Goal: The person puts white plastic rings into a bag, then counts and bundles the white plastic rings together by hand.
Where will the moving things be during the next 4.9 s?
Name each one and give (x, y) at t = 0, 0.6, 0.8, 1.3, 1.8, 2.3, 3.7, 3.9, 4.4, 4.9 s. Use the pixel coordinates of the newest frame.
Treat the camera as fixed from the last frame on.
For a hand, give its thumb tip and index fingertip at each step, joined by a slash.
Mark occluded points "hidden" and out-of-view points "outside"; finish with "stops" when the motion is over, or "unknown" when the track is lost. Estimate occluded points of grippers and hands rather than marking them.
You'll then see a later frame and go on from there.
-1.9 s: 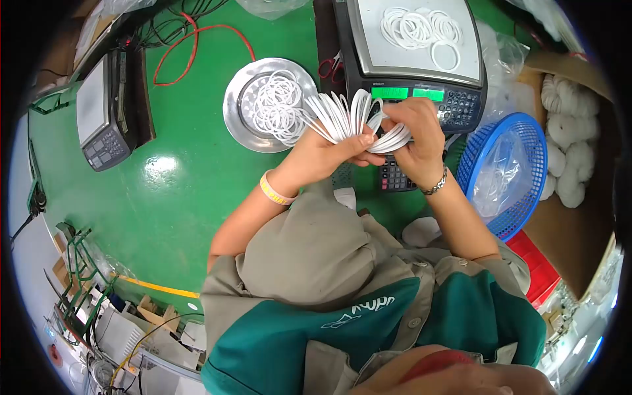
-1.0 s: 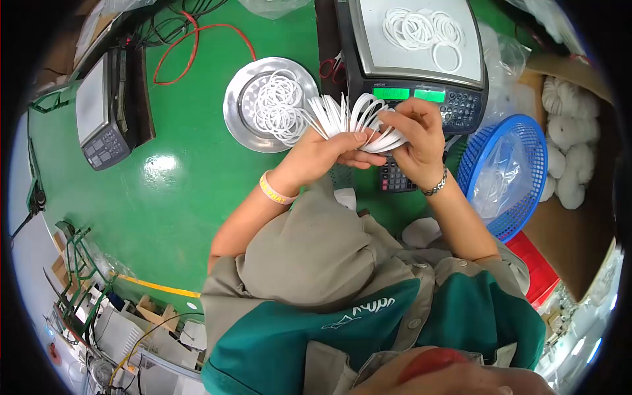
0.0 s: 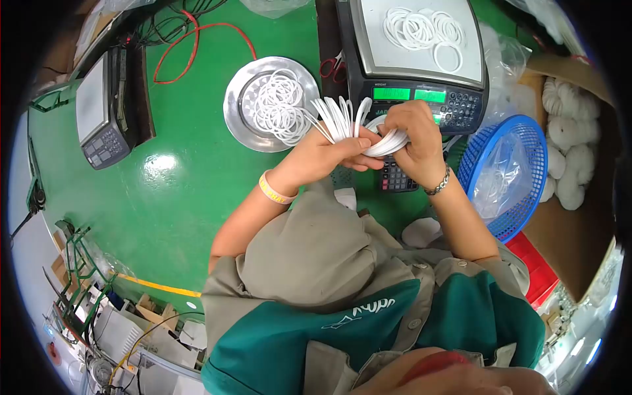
bundle of white plastic rings: (346, 121) (345, 121) (343, 122) (341, 123) (340, 123) (342, 126) (340, 130) (323, 121) (343, 115) (343, 101)
bundle of white plastic rings: (388, 143) (387, 143) (388, 144) (386, 144) (382, 150) (382, 156) outside outside outside (393, 0)
left hand: (365, 140)/(378, 141) (364, 134)/(372, 138) (366, 133)/(377, 136) (362, 136)/(376, 136) (358, 143)/(375, 143) (361, 154)/(373, 150) (337, 148)/(331, 144) (324, 140)/(320, 137) (344, 133)/(342, 132) (343, 118)/(347, 119)
right hand: (391, 133)/(384, 116) (393, 133)/(371, 110) (395, 132)/(374, 110) (391, 135)/(388, 123) (390, 136)/(365, 118) (391, 144)/(376, 133) (422, 2)/outside (415, 4)/outside outside (393, 9)/(396, 2)

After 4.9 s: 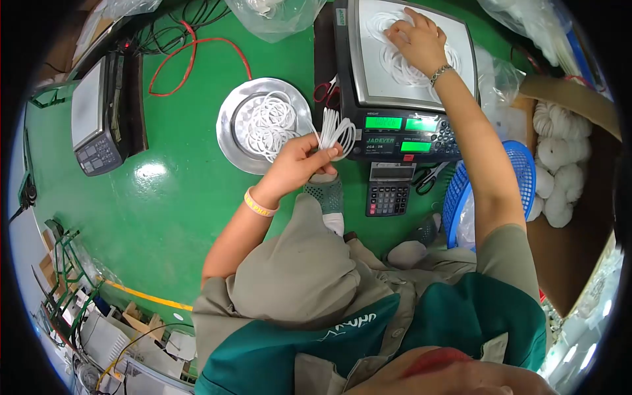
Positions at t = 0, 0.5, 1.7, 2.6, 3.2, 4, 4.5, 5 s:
bundle of white plastic rings: (336, 133) (346, 145) (344, 157) (347, 161) (353, 164) (354, 165) (354, 169) (355, 172)
left hand: (334, 152)/(338, 151) (347, 162)/(363, 154) (355, 174)/(365, 169) (353, 174)/(367, 172) (354, 175)/(367, 174) (353, 176)/(368, 173) (355, 178)/(368, 182) (358, 181)/(371, 182)
right hand: (391, 36)/(394, 28) (375, 147)/(356, 126) (387, 167)/(386, 157) (375, 178)/(371, 154) (377, 178)/(377, 162) (373, 180)/(373, 163) (367, 183)/(364, 160) (368, 189)/(364, 155)

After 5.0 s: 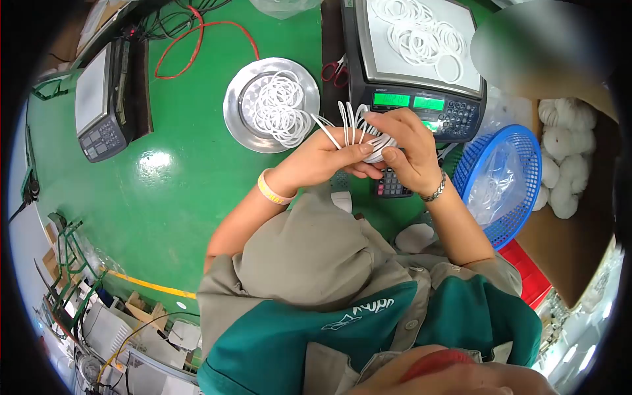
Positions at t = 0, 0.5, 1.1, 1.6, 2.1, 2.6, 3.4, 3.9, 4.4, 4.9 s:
bundle of white plastic rings: (367, 132) (367, 135) (366, 138) (366, 142) (373, 171) (443, 40) (466, 28) stops
left hand: (370, 143)/(383, 148) (371, 147)/(380, 155) (373, 153)/(380, 166) (374, 157)/(381, 169) (365, 203)/(377, 203) (333, 117)/(339, 101) (268, 114)/(278, 95) (251, 99)/(247, 90) (256, 103)/(262, 104) (272, 105)/(261, 92)
right hand: (380, 151)/(375, 118) (383, 148)/(381, 125) (378, 156)/(371, 129) (377, 159)/(368, 130) (379, 181)/(367, 144) (453, 40)/(452, 43) (482, 23)/(484, 17) (477, 71)/(475, 61) (455, 107)/(453, 96) (440, 114)/(437, 105)

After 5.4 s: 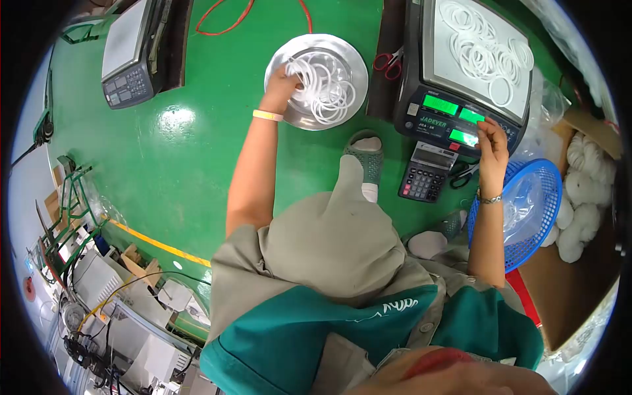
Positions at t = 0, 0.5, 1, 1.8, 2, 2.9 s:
bunch of loose white plastic rings: (319, 87) (325, 96) (308, 76) (399, 106) (401, 102) (430, 120)
single white plastic ring: hidden (373, 117) (373, 117) (379, 116) (409, 129) hidden
left hand: (301, 78)/(302, 69) (323, 98)/(319, 82) (304, 76)/(299, 65) (381, 98)/(387, 103) (396, 116)/(404, 111) (416, 140)/(415, 134)

